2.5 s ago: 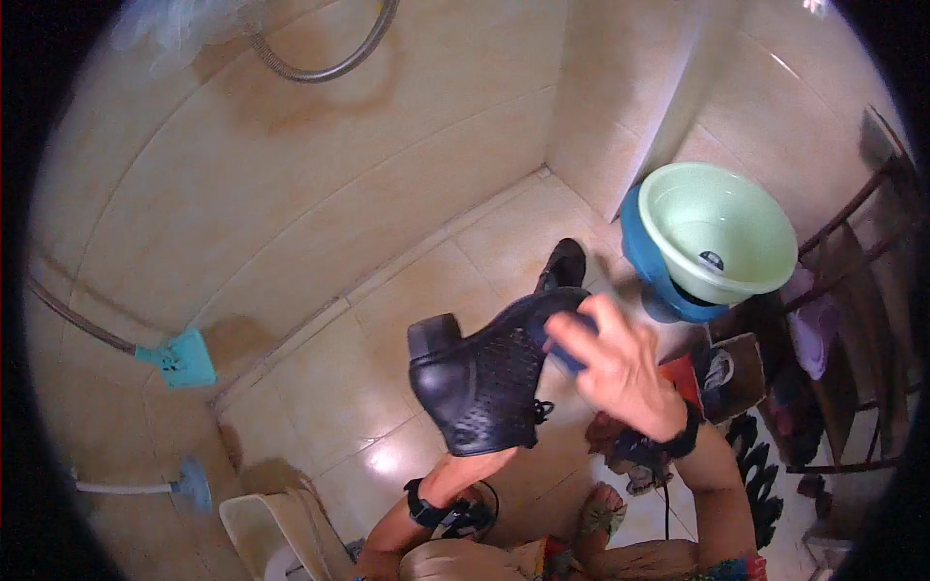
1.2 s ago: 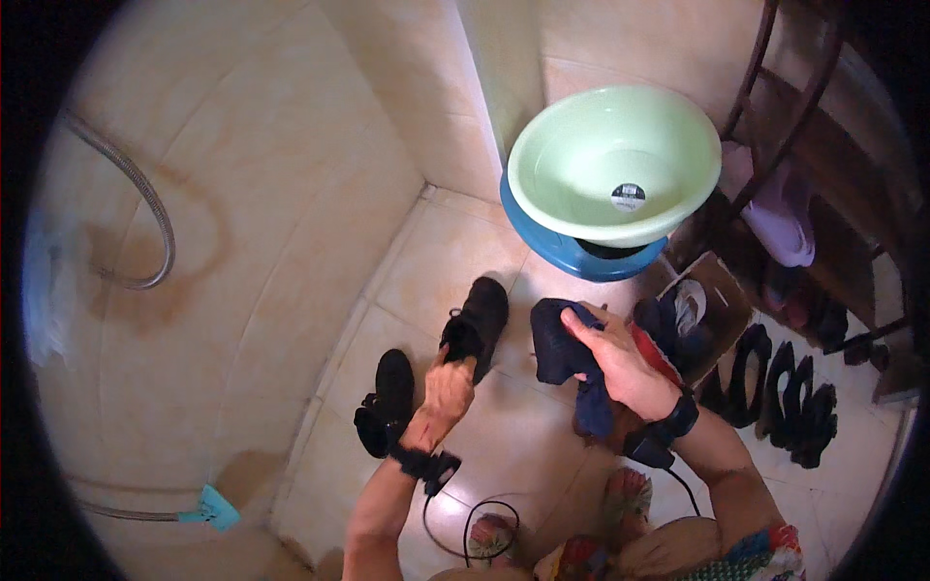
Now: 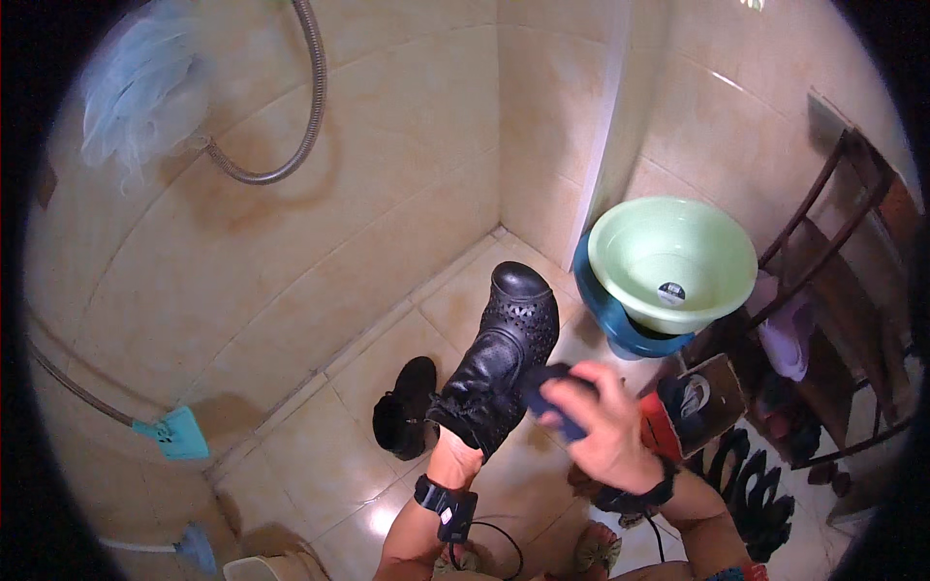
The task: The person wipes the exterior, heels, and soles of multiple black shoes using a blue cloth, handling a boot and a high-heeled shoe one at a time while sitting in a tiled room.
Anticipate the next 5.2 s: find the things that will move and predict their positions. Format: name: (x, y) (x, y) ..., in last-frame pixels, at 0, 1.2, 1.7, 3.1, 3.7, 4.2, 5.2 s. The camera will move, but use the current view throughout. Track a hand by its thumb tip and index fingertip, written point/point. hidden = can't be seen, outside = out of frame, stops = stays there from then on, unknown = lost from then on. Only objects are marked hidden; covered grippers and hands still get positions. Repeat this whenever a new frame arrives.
black perforated ankle boot: (497, 360) (584, 165) (552, 210) (547, 263) (538, 259) (529, 256) (534, 214)
dark blue cloth: (557, 397) (734, 77) (571, 380) (561, 153) (548, 185) (610, 152) (679, 76)
left hand: (491, 375)/(510, 355) (640, 183)/(630, 139) (603, 247)/(589, 189) (603, 246)/(572, 177) (563, 238)/(558, 179) (527, 246)/(544, 195) (540, 205)/(550, 153)
right hand: (556, 409)/(551, 382) (710, 106)/(707, 18) (569, 377)/(490, 359) (620, 159)/(547, 151) (560, 205)/(523, 192) (582, 148)/(578, 106) (636, 66)/(646, 27)

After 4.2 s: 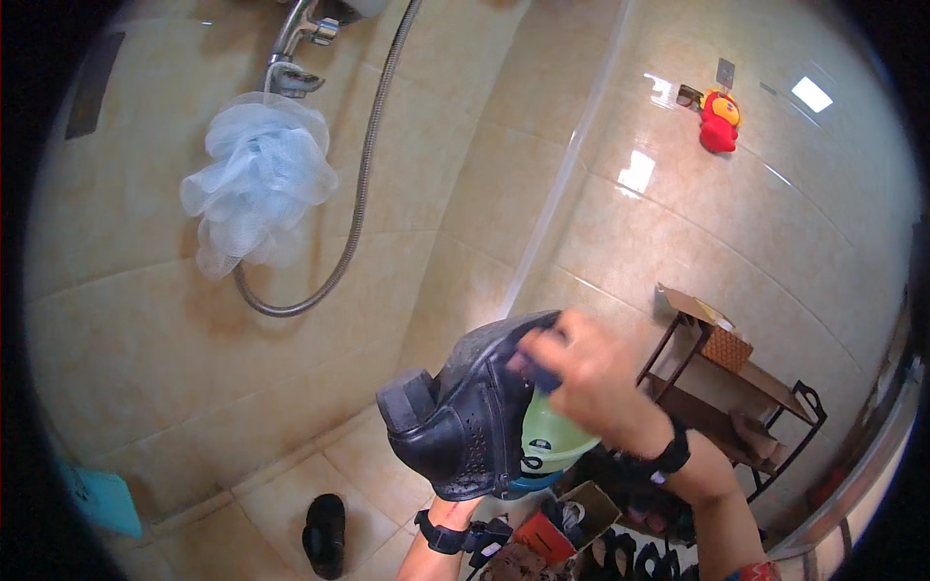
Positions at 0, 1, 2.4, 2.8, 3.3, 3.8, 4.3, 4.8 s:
black perforated ankle boot: (462, 414) (475, 388) (491, 382) (479, 389) (463, 379) (478, 403) (484, 438) (497, 425)
dark blue cloth: (539, 366) (571, 330) (513, 408) (520, 382) (569, 420) (531, 453) (571, 464) (567, 396)
left hand: (475, 407)/(481, 378) (491, 385)/(493, 356) (506, 416)/(508, 383) (498, 401)/(503, 376) (466, 429)/(461, 399) (480, 421)/(475, 402) (482, 457)/(482, 438) (526, 424)/(524, 405)
right hand: (526, 363)/(529, 346) (553, 324)/(563, 307) (520, 413)/(500, 381) (504, 402)/(495, 380) (585, 394)/(555, 389) (542, 440)/(533, 437) (592, 432)/(567, 423) (551, 393)/(557, 376)

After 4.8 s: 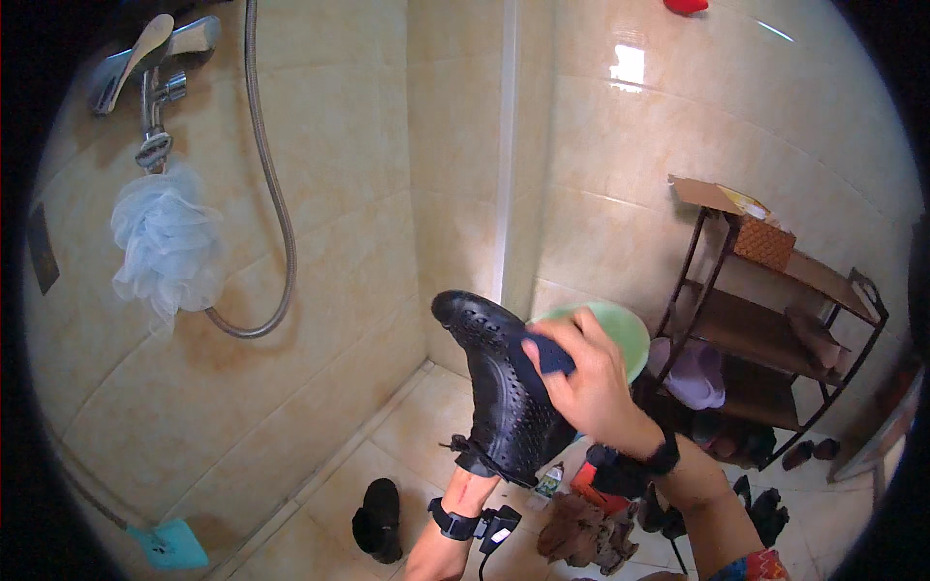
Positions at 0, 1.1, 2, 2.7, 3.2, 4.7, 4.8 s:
black perforated ankle boot: (506, 389) (468, 383) (472, 377) (484, 385) (479, 383) (442, 368) (442, 369)
dark blue cloth: (551, 354) (525, 357) (551, 381) (508, 443) (522, 378) (521, 451) (496, 453)
left hand: (536, 382)/(532, 360) (495, 386)/(492, 366) (500, 381)/(502, 368) (524, 365)/(516, 368) (512, 364)/(514, 349) (473, 391)/(468, 371) (459, 397)/(454, 376)
right hand: (530, 354)/(533, 332) (522, 375)/(512, 346) (545, 391)/(545, 374) (489, 436)/(499, 401) (506, 393)/(506, 369) (529, 472)/(501, 442) (502, 469)/(476, 436)

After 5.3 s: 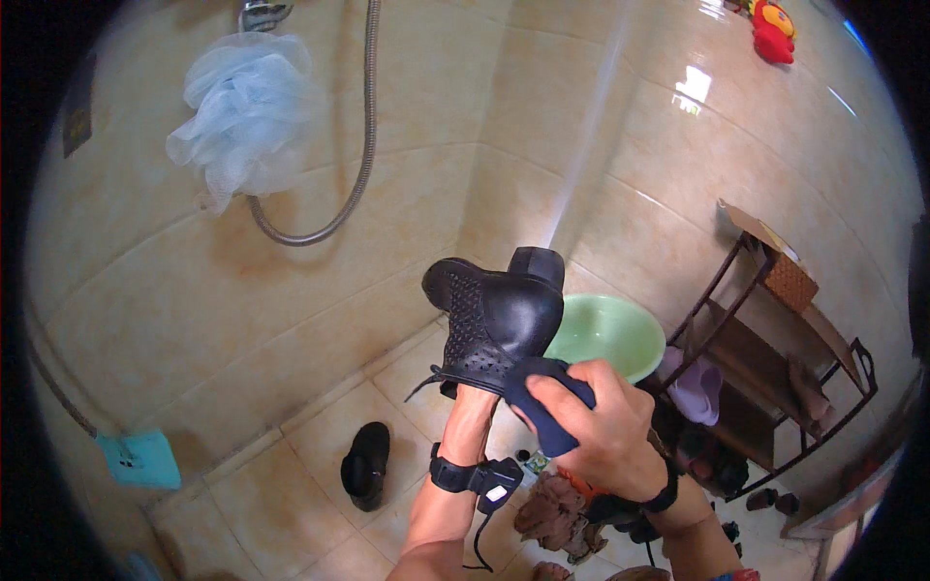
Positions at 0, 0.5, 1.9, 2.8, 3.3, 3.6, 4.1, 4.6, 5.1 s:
black perforated ankle boot: (494, 320) (512, 314) (467, 392) (423, 404) stops
dark blue cloth: (549, 402) (520, 397) (633, 456) (525, 519) (531, 523) (538, 522) (671, 580) (681, 579) (660, 550)
black pointed high-heeled shoe: hidden hidden (688, 518) (688, 518) (688, 518) (688, 518) (688, 518) (695, 524) (619, 479)
left hand: (518, 335)/(524, 312) (501, 331)/(527, 319) (470, 394)/(468, 376) (502, 432)/(484, 427) (508, 454)/(498, 442) (507, 461)/(493, 447) (512, 462)/(497, 445) (470, 443)/(467, 425) (401, 495)/(386, 470)
right hand: (538, 419)/(527, 375) (507, 409)/(511, 378) (623, 455)/(636, 438) (529, 512)/(522, 506) (532, 515)/(528, 511) (538, 515)/(536, 512) (666, 570)/(691, 553) (695, 555)/(692, 562) (665, 541)/(671, 523)

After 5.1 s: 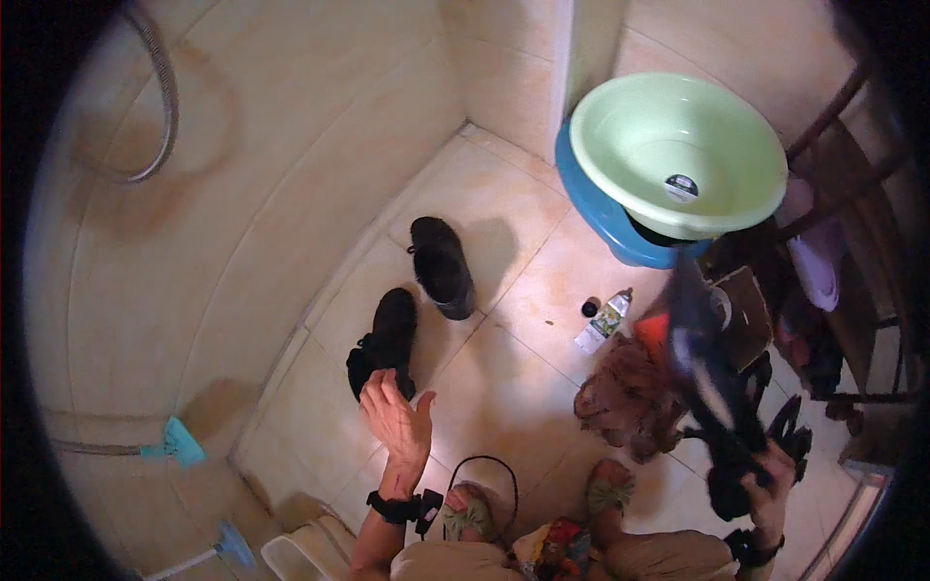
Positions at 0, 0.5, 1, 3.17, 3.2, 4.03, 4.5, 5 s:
black perforated ankle boot: (385, 343) (379, 298) (380, 275) (313, 321) stops
dark blue cloth: (729, 491) (593, 457) (568, 457) (481, 238) (490, 221) (434, 327) (445, 344) (445, 346)
black pointed high-heeled shoe: (708, 370) (553, 382) (533, 375) (446, 305) (446, 305) (405, 366) (417, 359) (418, 365)
left hand: (429, 389)/(401, 366) (396, 339)/(403, 321) (399, 305)/(406, 297) (395, 265)/(468, 241) (391, 267)/(466, 245) (512, 390)/(493, 317) (506, 359)/(495, 317) (417, 321)/(451, 314)
right hand: (738, 480)/(753, 453) (586, 440)/(594, 426) (561, 439)/(570, 427) (490, 262)/(455, 216) (498, 245)/(467, 189) (472, 348)/(423, 324) (477, 377)/(426, 366) (449, 411)/(409, 399)

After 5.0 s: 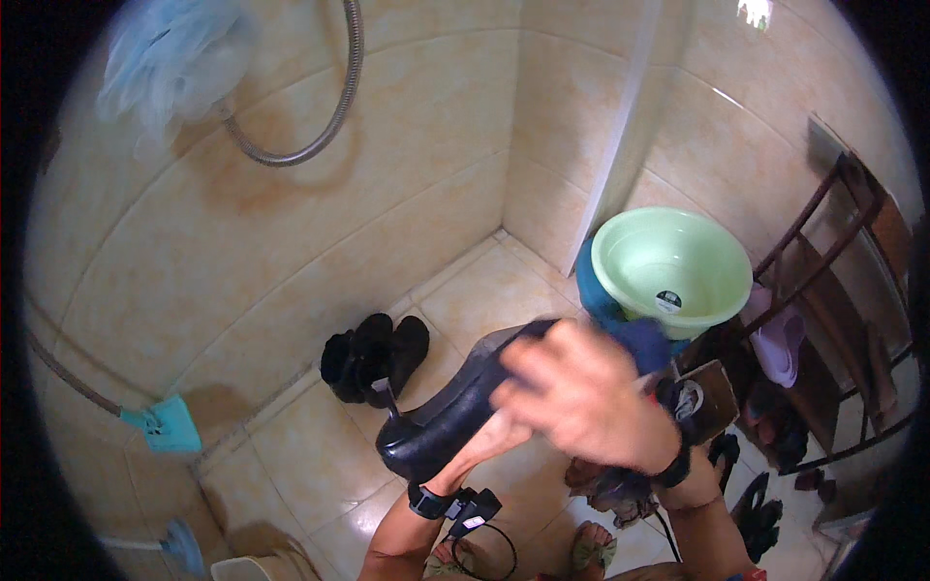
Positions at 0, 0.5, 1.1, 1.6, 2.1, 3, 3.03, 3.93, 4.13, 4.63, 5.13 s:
dark blue cloth: (545, 356) (532, 378) (612, 364) (563, 377) (616, 312) (589, 360) (604, 345) (609, 398) (612, 335) (591, 393) (592, 348)
black pointed high-heeled shoe: (459, 407) (455, 408) (506, 355) (517, 343) (527, 362) (483, 399) (485, 398) (547, 373) (548, 381) (539, 366) (537, 386)
left hand: (477, 364)/(499, 367) (537, 404)/(537, 369) (478, 372)/(487, 363) (432, 330)/(520, 311) (440, 364)/(542, 336) (551, 426)/(548, 373) (549, 426)/(547, 375) (491, 364)/(529, 374) (481, 362)/(544, 361) (458, 353)/(544, 342) (471, 361)/(530, 371)
right hand: (535, 405)/(511, 392) (536, 394)/(517, 372) (592, 372)/(605, 348) (563, 386)/(551, 364) (606, 329)/(610, 292) (592, 378)/(584, 353) (593, 375)/(586, 350) (578, 394)/(598, 372) (590, 362)/(606, 331) (588, 401)/(583, 374) (577, 361)/(585, 337)

